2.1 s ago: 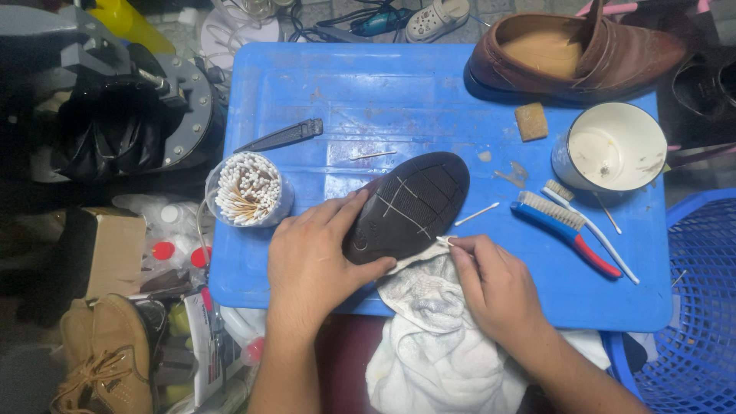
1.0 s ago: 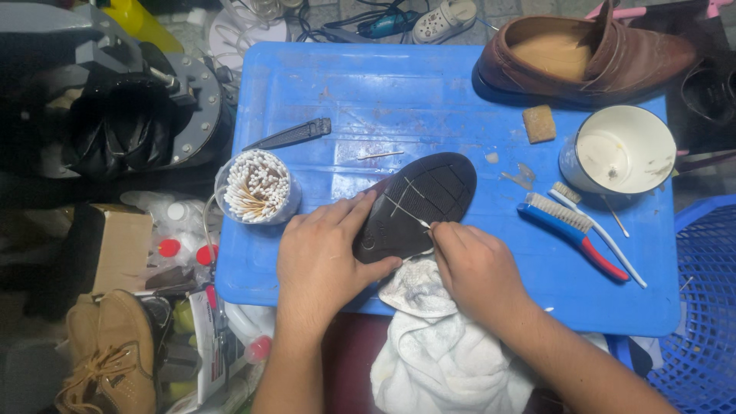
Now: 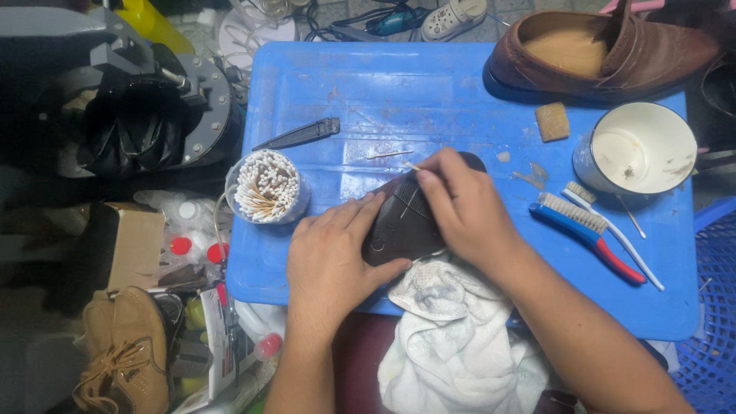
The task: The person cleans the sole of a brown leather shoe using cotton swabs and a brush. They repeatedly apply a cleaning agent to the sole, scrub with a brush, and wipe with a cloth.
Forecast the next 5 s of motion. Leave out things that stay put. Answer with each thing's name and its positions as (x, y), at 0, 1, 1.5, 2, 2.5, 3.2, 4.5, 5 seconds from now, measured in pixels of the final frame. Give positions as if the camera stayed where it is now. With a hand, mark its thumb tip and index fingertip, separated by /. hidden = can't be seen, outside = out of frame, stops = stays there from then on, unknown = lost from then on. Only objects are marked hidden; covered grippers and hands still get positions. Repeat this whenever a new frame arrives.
brown leather shoe with black sole: (408, 214) (421, 213) (420, 215) (419, 213) (415, 213) (410, 214) (415, 215) (387, 228)
cotton swab: (415, 168) (534, 182) stops
cotton swab: (558, 315) (558, 315) (537, 301) (483, 203) (456, 209) (424, 188) (487, 134) (490, 137)
left hand: (406, 268)/(376, 194) (409, 263)/(382, 189) (410, 265)/(381, 192) (410, 267)/(379, 192) (409, 267)/(380, 192) (408, 269)/(381, 193) (401, 251)/(373, 204) (273, 188)/(258, 178)
right hand: (424, 175)/(422, 175) (536, 296)/(531, 277) (541, 307)/(538, 295) (466, 206)/(473, 203) (454, 222)/(458, 213) (427, 196)/(434, 193) (496, 139)/(496, 132) (470, 160)/(467, 145)

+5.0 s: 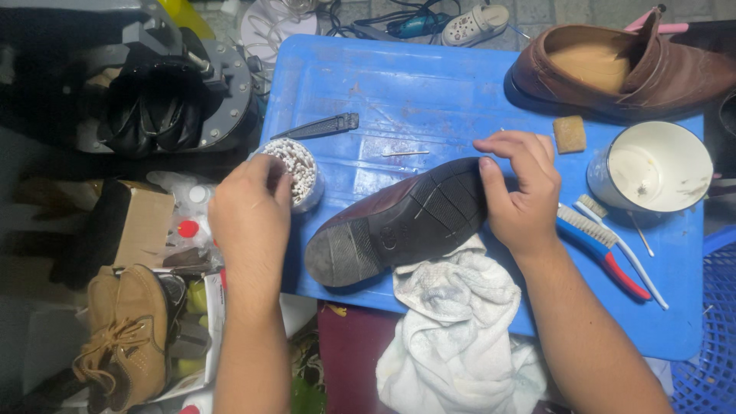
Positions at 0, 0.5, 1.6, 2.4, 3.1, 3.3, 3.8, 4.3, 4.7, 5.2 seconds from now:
brown leather shoe with black sole: (397, 224) (405, 221) (419, 218) (411, 224) (420, 218) (425, 217) (428, 214) (416, 219) (403, 213) (402, 205)
cotton swab: hidden hidden (463, 165) (433, 196) (454, 181) (477, 160) (477, 200) (477, 235) (396, 231) hidden
left hand: (287, 177)/(273, 166) (350, 182)/(343, 165) (398, 206)/(394, 194) (398, 212)/(397, 196) (387, 198)/(392, 190) (398, 203)/(394, 197) (408, 219)/(392, 197) (334, 191)/(345, 177) (343, 187)/(347, 174) (344, 186)/(346, 170)
right hand: (483, 162)/(483, 146) (452, 188)/(459, 160) (458, 168)/(476, 154) (433, 195)/(446, 184) (452, 183)/(472, 170) (479, 157)/(490, 150) (482, 286)/(482, 281) (482, 239)/(485, 231) (407, 237)/(407, 226) (395, 242)/(373, 226)

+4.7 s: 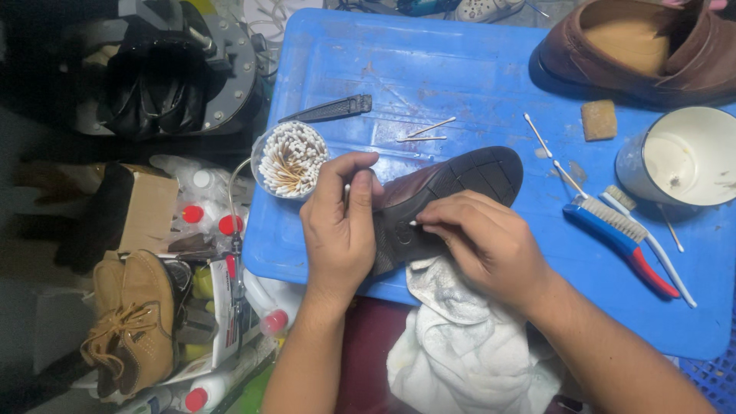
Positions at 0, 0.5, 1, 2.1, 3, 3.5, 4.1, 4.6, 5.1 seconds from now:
cotton swab: (419, 222) hidden hidden (419, 249) (427, 245) (432, 243) (500, 170) (492, 145) (546, 134)
cotton swab: (347, 193) (347, 191) (343, 194) (342, 197) (337, 199) (335, 202) hidden hidden hidden
left hand: (364, 174)/(369, 160) (365, 173)/(368, 157) (360, 170)/(363, 154) (359, 173)/(360, 155) (355, 174)/(354, 156) (353, 180)/(353, 164) (400, 214)/(378, 212) (412, 215)/(411, 204) (351, 225)/(368, 208)
right hand: (430, 228)/(431, 217) (417, 233)/(396, 217) (431, 256)/(413, 240) (404, 248)/(413, 246) (410, 232)/(412, 225) (413, 252)/(417, 245) (501, 170)/(511, 166) (494, 159)/(506, 156) (549, 144)/(548, 127)

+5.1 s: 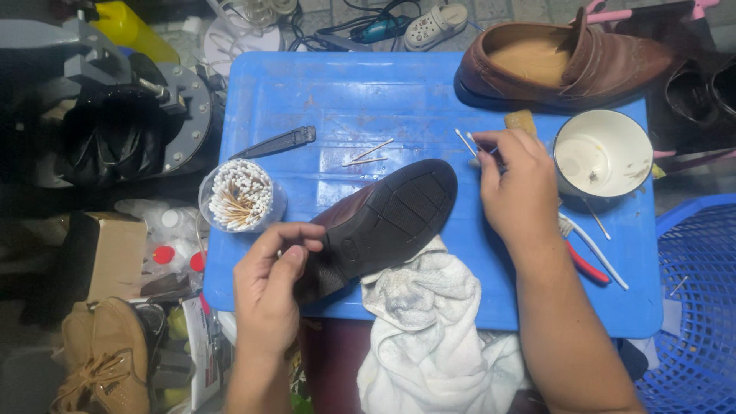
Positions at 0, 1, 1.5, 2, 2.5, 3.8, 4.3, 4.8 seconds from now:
brown leather shoe with black sole: (374, 230) (394, 223) (391, 226) (367, 225) stops
white cloth: (431, 334) (431, 334) (431, 334) (431, 334) (431, 334) (432, 329) (428, 311) (450, 314)
blue and red scrub brush: (575, 255) (575, 255) (575, 255) (575, 255) (575, 255) (536, 267) (476, 297) (485, 289)
cotton swab: hidden hidden (679, 189) (677, 225) (676, 243) hidden hidden hidden
cotton swab: (466, 143) (589, 172) (661, 188) (670, 221) (676, 240) hidden hidden hidden
cotton swab: (476, 143) (588, 173) (651, 190) (667, 223) (677, 243) hidden hidden hidden
cotton swab: (597, 220) (597, 220) (597, 220) (604, 208) (674, 246) hidden hidden hidden
left hand: (299, 248)/(315, 231) (365, 191)/(355, 190) (361, 192)/(350, 189) (323, 192)/(338, 181) (311, 188)/(331, 175) (394, 333)/(370, 334) (393, 304)/(421, 310) (453, 319)/(437, 267)
right hand: (481, 152)/(477, 137) (479, 144)/(474, 134) (656, 211)/(668, 190) (612, 218)/(618, 206) (655, 258)/(666, 253) (570, 282)/(566, 273) (499, 287)/(499, 261) (492, 294)/(486, 273)

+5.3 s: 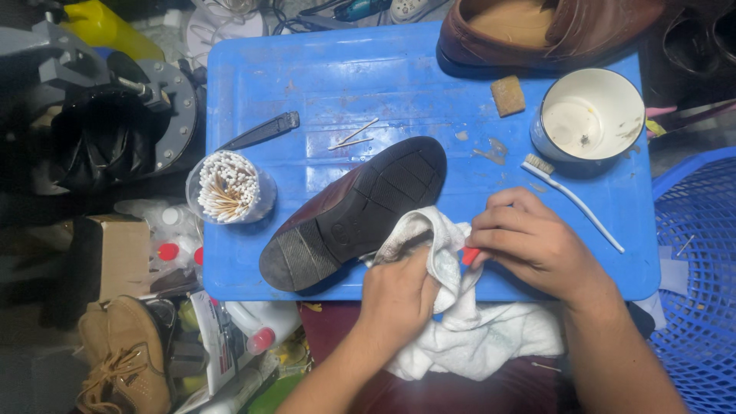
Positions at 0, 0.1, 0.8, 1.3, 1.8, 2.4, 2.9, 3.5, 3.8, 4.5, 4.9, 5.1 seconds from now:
white cloth: (449, 301) (447, 301) (455, 298) (442, 294) (469, 272) (471, 278) (478, 287) (476, 287) (491, 307) (417, 327) stops
blue and red scrub brush: (469, 258) (468, 265) (472, 264) (618, 204) (623, 195) (620, 201) (615, 211) (628, 220) (623, 209) (596, 194) (601, 199) (608, 206)
cotton swab: hidden hidden hidden hidden hidden hidden hidden hidden hidden (309, 308) (315, 130) (335, 106)
left hand: (435, 271)/(438, 250) (436, 268)/(434, 255) (443, 274)/(442, 248) (413, 287)/(386, 254) (479, 221)/(484, 185) (495, 186)/(507, 137) (495, 210)/(495, 158) (499, 217)/(520, 167) (517, 262)/(545, 232) (332, 296)/(324, 285) (308, 140)/(327, 140) (334, 118)/(342, 107)
right hand: (476, 259)/(473, 236) (480, 259)/(476, 235) (488, 255)/(489, 233) (646, 214)/(664, 198) (649, 210)/(663, 200) (641, 220)/(661, 208) (594, 236)/(639, 188) (622, 232)/(654, 197) (623, 225)/(651, 185) (585, 217)/(616, 180) (606, 221)/(623, 189) (603, 223)/(622, 196)

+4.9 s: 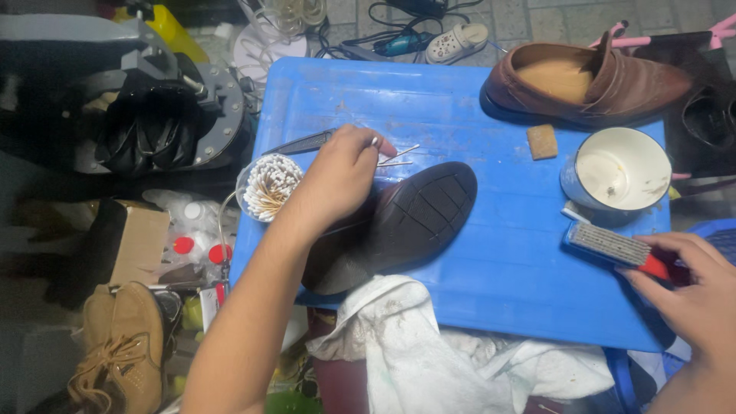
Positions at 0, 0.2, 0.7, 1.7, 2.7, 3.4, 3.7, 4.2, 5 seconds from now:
brown leather shoe with black sole: (391, 228) (391, 228) (408, 223) (421, 208) (438, 182) stops
blue and red scrub brush: (621, 251) (631, 257) (659, 182) (667, 163) (419, 236) (409, 224) (427, 218) (416, 217) (414, 239)
cotton swab: (375, 141) (391, 125) (383, 165) stops
left hand: (371, 148)/(385, 152) (391, 135)/(398, 127) (393, 242)/(384, 194) (386, 267)/(356, 203) (411, 251)/(378, 189) (408, 251)/(379, 189) (408, 249)/(377, 186) (408, 252)/(379, 184) (401, 252)/(376, 186)
right hand: (626, 271)/(645, 244) (626, 271)/(646, 248) (661, 198)/(687, 183) (669, 181)/(687, 176) (423, 259)/(430, 227) (415, 249)/(427, 218) (430, 240)/(444, 213) (420, 238)/(432, 211) (417, 266)/(426, 236)

